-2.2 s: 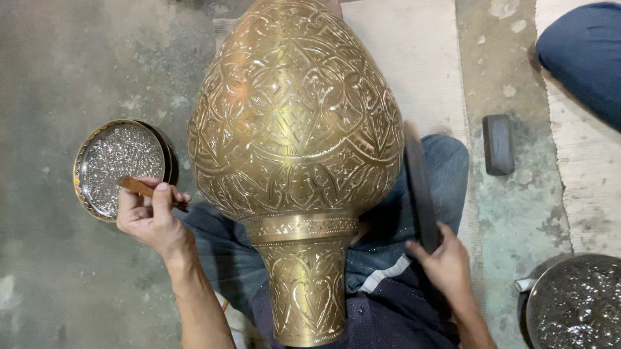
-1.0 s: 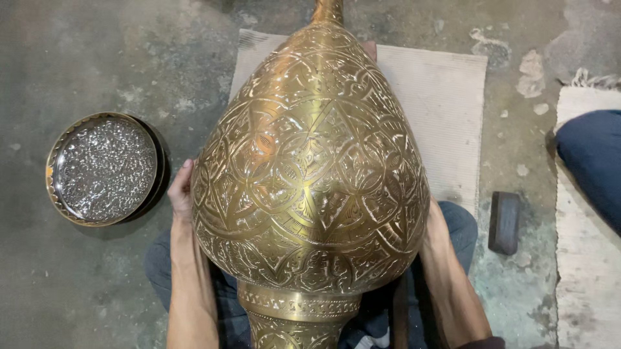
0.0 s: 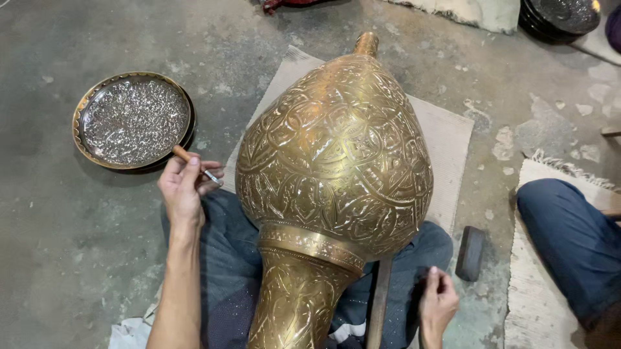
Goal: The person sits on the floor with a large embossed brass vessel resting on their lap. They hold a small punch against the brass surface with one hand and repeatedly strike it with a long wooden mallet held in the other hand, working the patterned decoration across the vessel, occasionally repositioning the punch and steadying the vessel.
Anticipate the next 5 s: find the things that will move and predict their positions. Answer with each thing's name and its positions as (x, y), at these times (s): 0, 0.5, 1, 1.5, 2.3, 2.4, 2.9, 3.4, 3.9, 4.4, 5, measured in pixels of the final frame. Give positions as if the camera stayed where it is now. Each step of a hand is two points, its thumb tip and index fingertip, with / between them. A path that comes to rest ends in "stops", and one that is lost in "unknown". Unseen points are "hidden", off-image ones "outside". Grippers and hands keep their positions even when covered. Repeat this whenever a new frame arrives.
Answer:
small wooden-handled metal punch: (196, 165) (219, 204) (212, 199) (215, 196) (215, 204) (214, 207) (219, 208) (227, 179) (227, 209) (269, 172) (396, 174)
long dark wooden mallet: (380, 296) (380, 296) (380, 296) (380, 296) (380, 296) (380, 296) (379, 296) (379, 294) (378, 302) (422, 299) (468, 254)
left hand: (196, 148)/(202, 148) (226, 205)/(225, 195) (219, 200)/(219, 189) (221, 195)/(222, 186) (222, 202)/(221, 194) (221, 205)/(219, 196) (228, 209)/(223, 195) (237, 178)/(231, 165) (233, 207)/(230, 196) (281, 182)/(276, 160) (397, 192)/(420, 153)
right hand: (435, 258)/(433, 261) (402, 261)/(415, 261) (406, 267)/(410, 269) (391, 263)/(398, 270) (398, 254)/(404, 270) (399, 253)/(407, 272) (380, 277)/(412, 269) (380, 271)/(403, 267) (392, 277)/(422, 260) (438, 273)/(424, 270) (405, 293)/(409, 282)

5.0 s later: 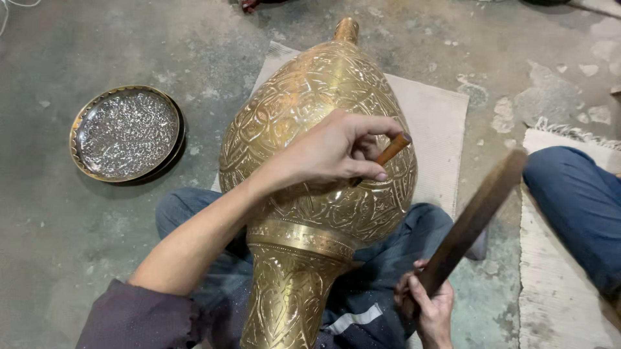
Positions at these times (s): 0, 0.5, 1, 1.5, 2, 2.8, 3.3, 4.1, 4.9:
small wooden-handled metal punch: (382, 158) (373, 166) (378, 179) (379, 172) (381, 169) (381, 164) (380, 159) (383, 161) (386, 165)
long dark wooden mallet: (464, 233) (424, 210) (524, 189) (503, 168) (467, 162) (449, 158) (553, 138) (460, 140) (436, 145)
left hand: (385, 176)/(405, 134) (368, 186)/(399, 146) (368, 195)/(398, 181) (369, 190)/(397, 167) (376, 186)/(404, 159) (384, 181)/(405, 149) (379, 179)/(396, 144) (381, 179)/(392, 145) (388, 180)/(398, 154)
right hand: (412, 280)/(416, 268) (411, 275)/(425, 256) (447, 250)/(463, 256) (464, 239)/(488, 221) (487, 240)/(503, 220) (510, 225)/(525, 201) (523, 213)/(541, 189) (531, 210)/(551, 188) (536, 220)/(555, 186)

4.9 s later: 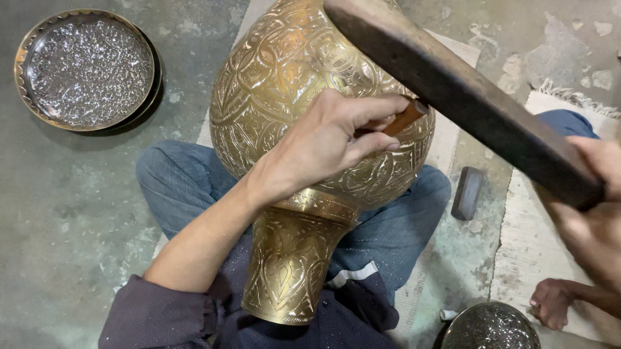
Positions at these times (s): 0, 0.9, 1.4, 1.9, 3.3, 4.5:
small wooden-handled metal punch: (399, 124) (403, 130) (398, 134) (403, 139) (408, 169) (375, 120)
long dark wooden mallet: (468, 105) (472, 113) (618, 172) (506, 124) (478, 154) (456, 178)
left hand: (399, 141)/(413, 112) (401, 145)/(406, 133) (394, 150)/(411, 120) (396, 157)/(410, 134) (399, 189)/(438, 166) (381, 145)/(410, 114)
right hand: (538, 187)/(564, 154) (546, 194)/(572, 163) (543, 195)/(573, 167) (537, 206)/(562, 190) (460, 240)/(489, 235) (430, 249)/(450, 243)

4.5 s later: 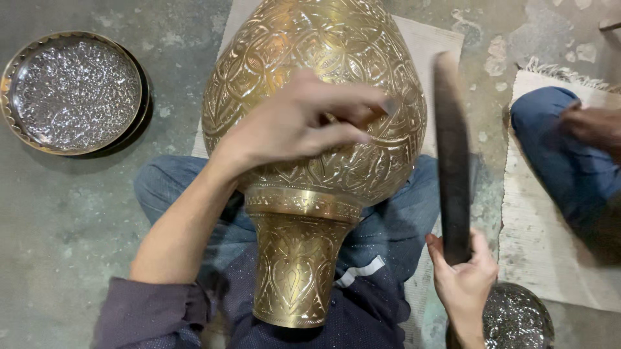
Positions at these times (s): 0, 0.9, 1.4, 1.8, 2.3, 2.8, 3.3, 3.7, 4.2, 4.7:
small wooden-handled metal punch: (367, 116) (349, 136) (356, 133) (357, 138) (371, 142) (379, 146) (387, 152) (391, 155) (393, 162) (394, 165)
long dark wooden mallet: (452, 165) (480, 159) (541, 148) (484, 127) (433, 130) (597, 149) (492, 133) (582, 225) (492, 148) (445, 146)
left hand: (375, 141)/(401, 107) (357, 151)/(358, 112) (363, 148)/(366, 106) (362, 146)/(371, 117) (373, 154)/(385, 135) (374, 151)/(398, 132) (383, 162)/(399, 144) (383, 169)/(405, 148) (387, 170)/(415, 156) (389, 179)/(414, 159)
right hand: (433, 237)/(452, 229) (428, 255)/(433, 246) (439, 249)/(451, 240) (488, 244)/(509, 226) (528, 231)/(552, 205) (504, 207)/(533, 194) (507, 233)/(526, 220) (501, 233)/(523, 232) (489, 241)/(512, 234) (476, 241)/(501, 241)

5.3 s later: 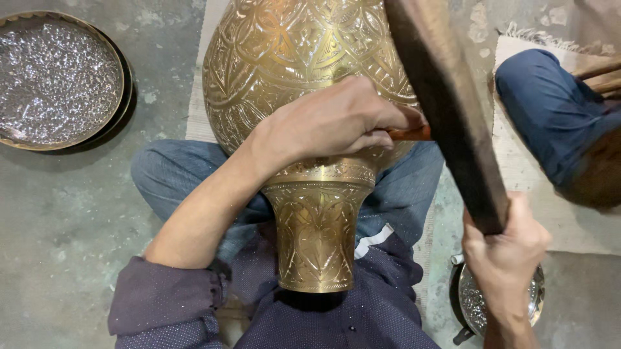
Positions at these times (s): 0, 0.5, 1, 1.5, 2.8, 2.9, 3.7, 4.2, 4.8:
small wooden-handled metal punch: (402, 135) (403, 138) (396, 143) (395, 147) (384, 150) (352, 121) (356, 113) (376, 116) (388, 123)
long dark wooden mallet: (448, 111) (562, 180) (562, 179) (491, 120) (424, 126) (436, 128) (481, 119) (427, 118) (445, 99)
left hand: (394, 151)/(420, 130) (396, 148)/(433, 133) (388, 155)/(420, 141) (387, 160)/(411, 143) (375, 158)/(403, 148) (353, 122)/(375, 118) (357, 126)/(370, 95) (376, 131)/(401, 94) (384, 138)/(407, 116)
right hand: (467, 202)/(489, 204) (471, 204)/(482, 211) (463, 203)/(476, 210) (462, 209)/(479, 211) (444, 215)/(460, 215) (443, 212)/(460, 215) (414, 206)/(424, 201) (433, 194)/(448, 186) (473, 180)/(488, 176)

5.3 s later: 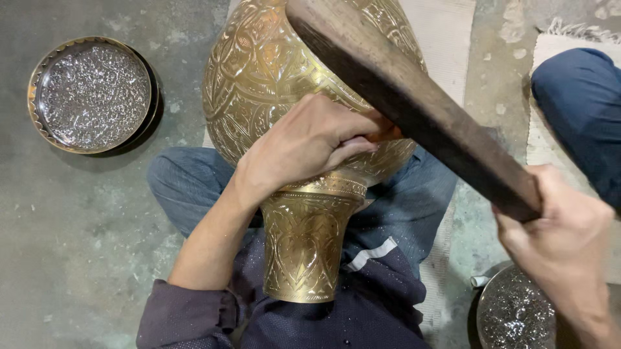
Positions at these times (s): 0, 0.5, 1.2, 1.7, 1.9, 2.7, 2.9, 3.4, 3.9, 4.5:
small wooden-handled metal punch: (378, 137) (377, 133) (361, 135) (356, 134) (350, 137) (346, 139) (338, 147) hidden hidden hidden
long dark wooden mallet: (417, 107) (589, 115) (382, 105) (516, 93) (387, 112) (427, 81) (326, 95) (347, 144) (290, 108) (278, 166)
left hand: (379, 150)/(392, 132) (371, 147)/(388, 116) (362, 148)/(368, 126) (354, 145)/(363, 113) (350, 145)/(358, 125) (341, 151)/(350, 133) (338, 152)/(343, 140) (334, 155)/(340, 150) (318, 161)/(326, 146) (329, 169)/(328, 144)
right hand: (498, 202)/(516, 181) (513, 194)/(525, 183) (497, 184)/(510, 150) (500, 179)/(526, 157) (497, 189)/(510, 165) (486, 184)/(509, 161) (498, 190)/(510, 168) (479, 184)/(479, 166) (491, 189)/(491, 173) (472, 189)/(477, 186)

